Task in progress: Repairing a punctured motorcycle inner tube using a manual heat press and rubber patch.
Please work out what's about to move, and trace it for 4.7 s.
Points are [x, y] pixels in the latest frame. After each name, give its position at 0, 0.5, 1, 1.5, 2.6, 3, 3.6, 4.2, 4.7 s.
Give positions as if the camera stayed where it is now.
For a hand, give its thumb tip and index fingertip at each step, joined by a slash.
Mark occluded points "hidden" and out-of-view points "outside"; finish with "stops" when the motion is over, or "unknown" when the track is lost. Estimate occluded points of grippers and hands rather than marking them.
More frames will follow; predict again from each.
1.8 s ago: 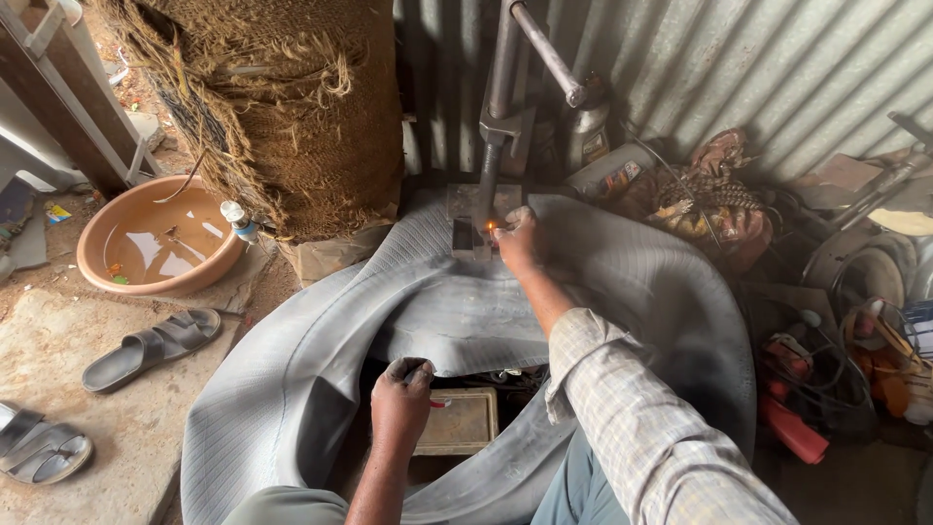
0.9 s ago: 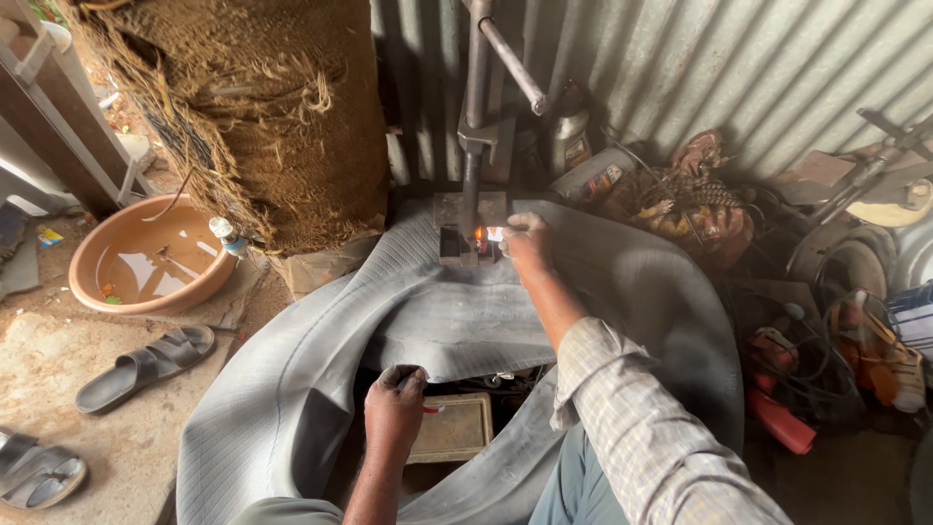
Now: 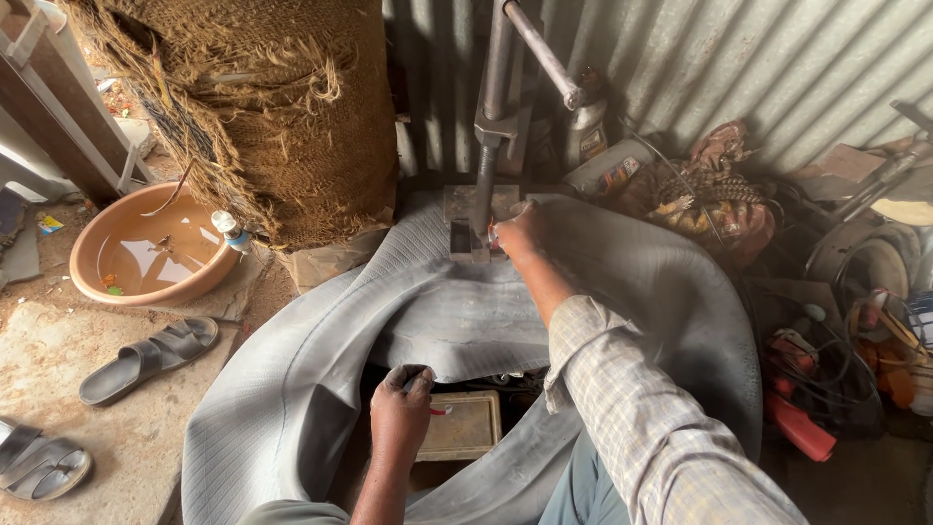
red and white cardboard strip: [439, 411] [438, 410] [439, 411] [448, 384] hidden hidden hidden [442, 377] hidden
small white paper scrap: hidden hidden hidden hidden [484, 341] [468, 259] hidden hidden hidden
left hand: [429, 372]/[427, 375] [428, 372]/[426, 373] [429, 371]/[427, 372] [448, 386]/[446, 360] [419, 376]/[424, 384] [416, 371]/[419, 380] [420, 372]/[425, 365] [437, 379]/[438, 379] [410, 375]/[414, 379]
right hand: [497, 228]/[512, 208] [496, 233]/[513, 215] [528, 229]/[538, 220] [459, 381]/[458, 371] [487, 343]/[484, 343] [476, 265]/[469, 257] [476, 323]/[465, 313] [451, 376]/[450, 369] [461, 330]/[462, 331]

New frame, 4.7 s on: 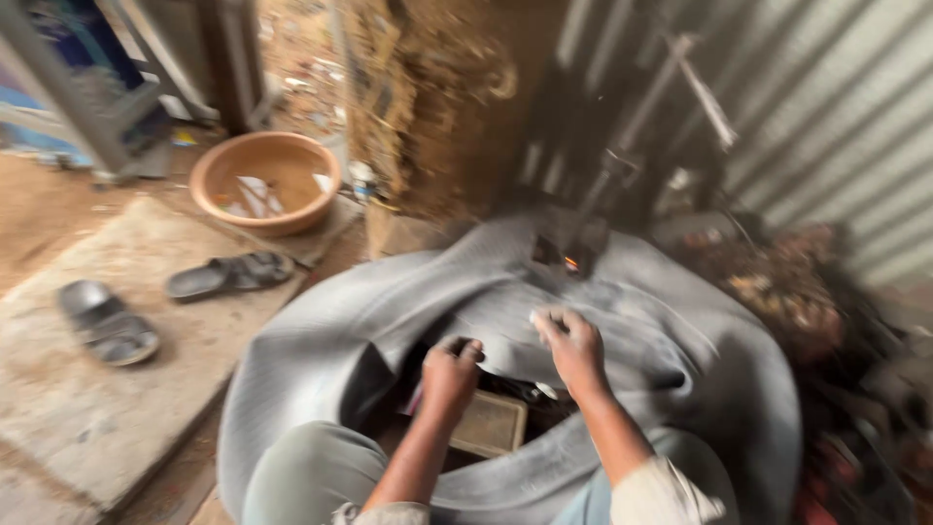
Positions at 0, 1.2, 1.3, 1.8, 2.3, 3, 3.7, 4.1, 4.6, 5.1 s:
left hand: [480, 345]/[480, 352] [494, 360]/[495, 338] [499, 364]/[499, 338] [513, 364]/[507, 364] [487, 348]/[488, 352] [484, 347]/[484, 351] [503, 361]/[500, 363] [503, 353]/[500, 362] [511, 349]/[504, 355] [499, 351]/[502, 359]
right hand: [537, 320]/[535, 322] [513, 360]/[513, 349] [515, 363]/[514, 358] [521, 365]/[520, 358] [536, 332]/[535, 332] [563, 275]/[561, 253] [515, 359]/[512, 355] [526, 352]/[523, 350] [527, 350]/[526, 347] [520, 355]/[519, 353]

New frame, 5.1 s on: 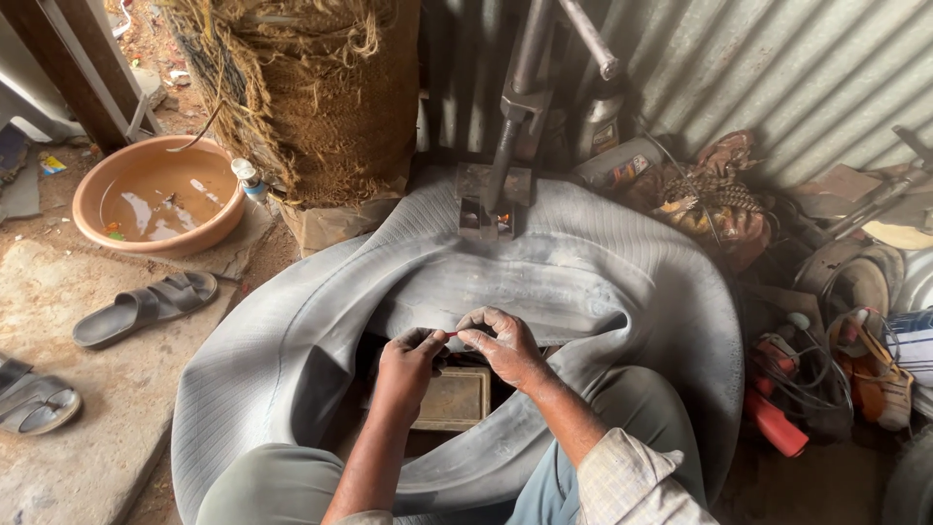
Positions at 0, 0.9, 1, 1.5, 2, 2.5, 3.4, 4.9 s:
red and white cardboard strip: [450, 335] [508, 211] [508, 212] [509, 217] [510, 215] [481, 212] [451, 333] hidden
left hand: [442, 332]/[447, 339] [422, 330]/[423, 332] [423, 330]/[424, 332] [423, 330]/[424, 334] [423, 331]/[424, 335] [422, 331]/[422, 334] [442, 337]/[442, 318] [427, 332]/[418, 319]
right hand: [463, 332]/[463, 330] [515, 207]/[518, 209] [514, 209]/[518, 211] [516, 213]/[518, 215] [522, 214]/[518, 215] [482, 215]/[488, 215] [472, 326]/[468, 322] [520, 282]/[512, 270]

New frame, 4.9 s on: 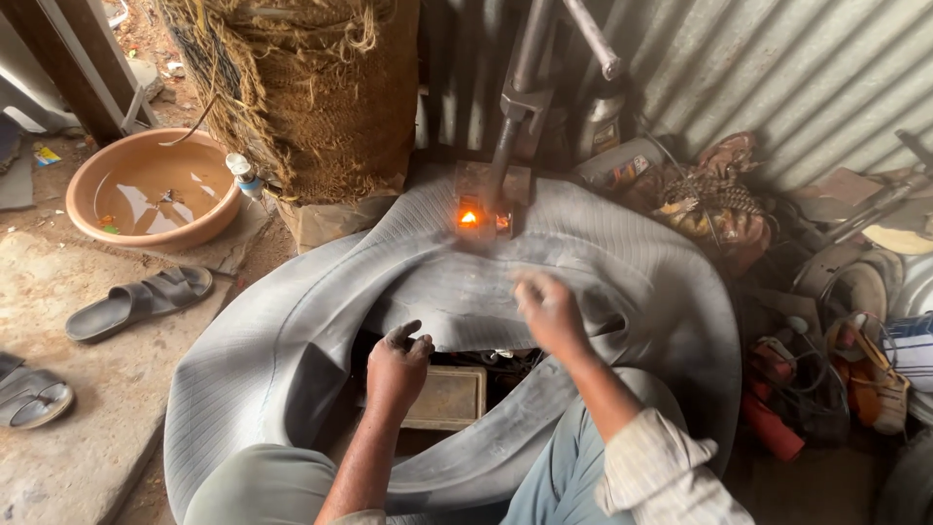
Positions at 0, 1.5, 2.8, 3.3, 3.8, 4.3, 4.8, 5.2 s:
left hand: [427, 337]/[418, 323] [442, 405]/[430, 377] [438, 397]/[419, 378] stops
right hand: [521, 286]/[514, 273] [488, 391]/[488, 377] [489, 397]/[488, 382] stops

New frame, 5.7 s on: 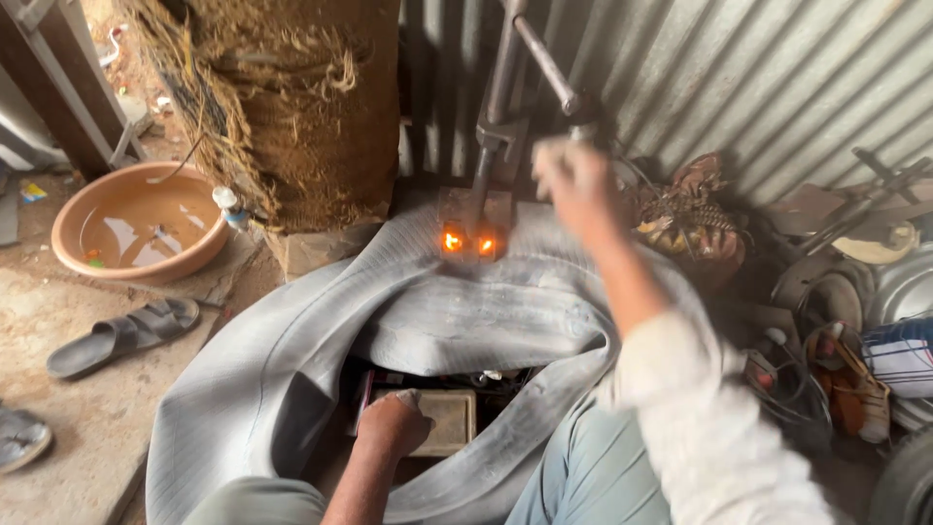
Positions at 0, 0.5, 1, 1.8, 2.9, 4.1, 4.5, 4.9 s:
thin metal wire: hidden hidden [553, 28] [527, 222] [516, 234] stops
right hand: [536, 160]/[533, 162] [527, 97]/[514, 87] [581, 23]/[577, 17] [549, 226]/[555, 219] [524, 240]/[531, 234] [534, 238]/[539, 234] stops

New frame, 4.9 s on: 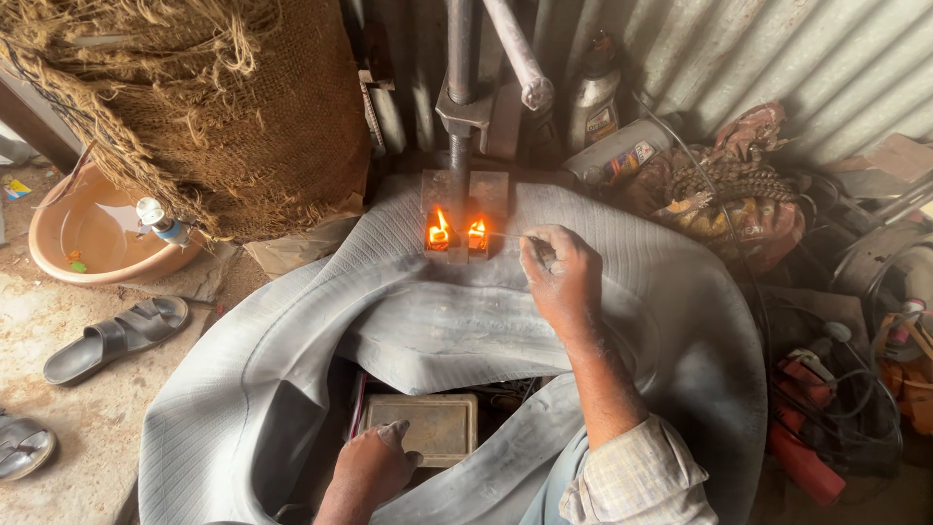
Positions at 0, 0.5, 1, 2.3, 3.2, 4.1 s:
right hand: [522, 243]/[528, 235] [523, 244]/[527, 238] [520, 245]/[524, 239] [469, 271]/[472, 267] [508, 248]/[516, 246] [514, 248]/[522, 244]

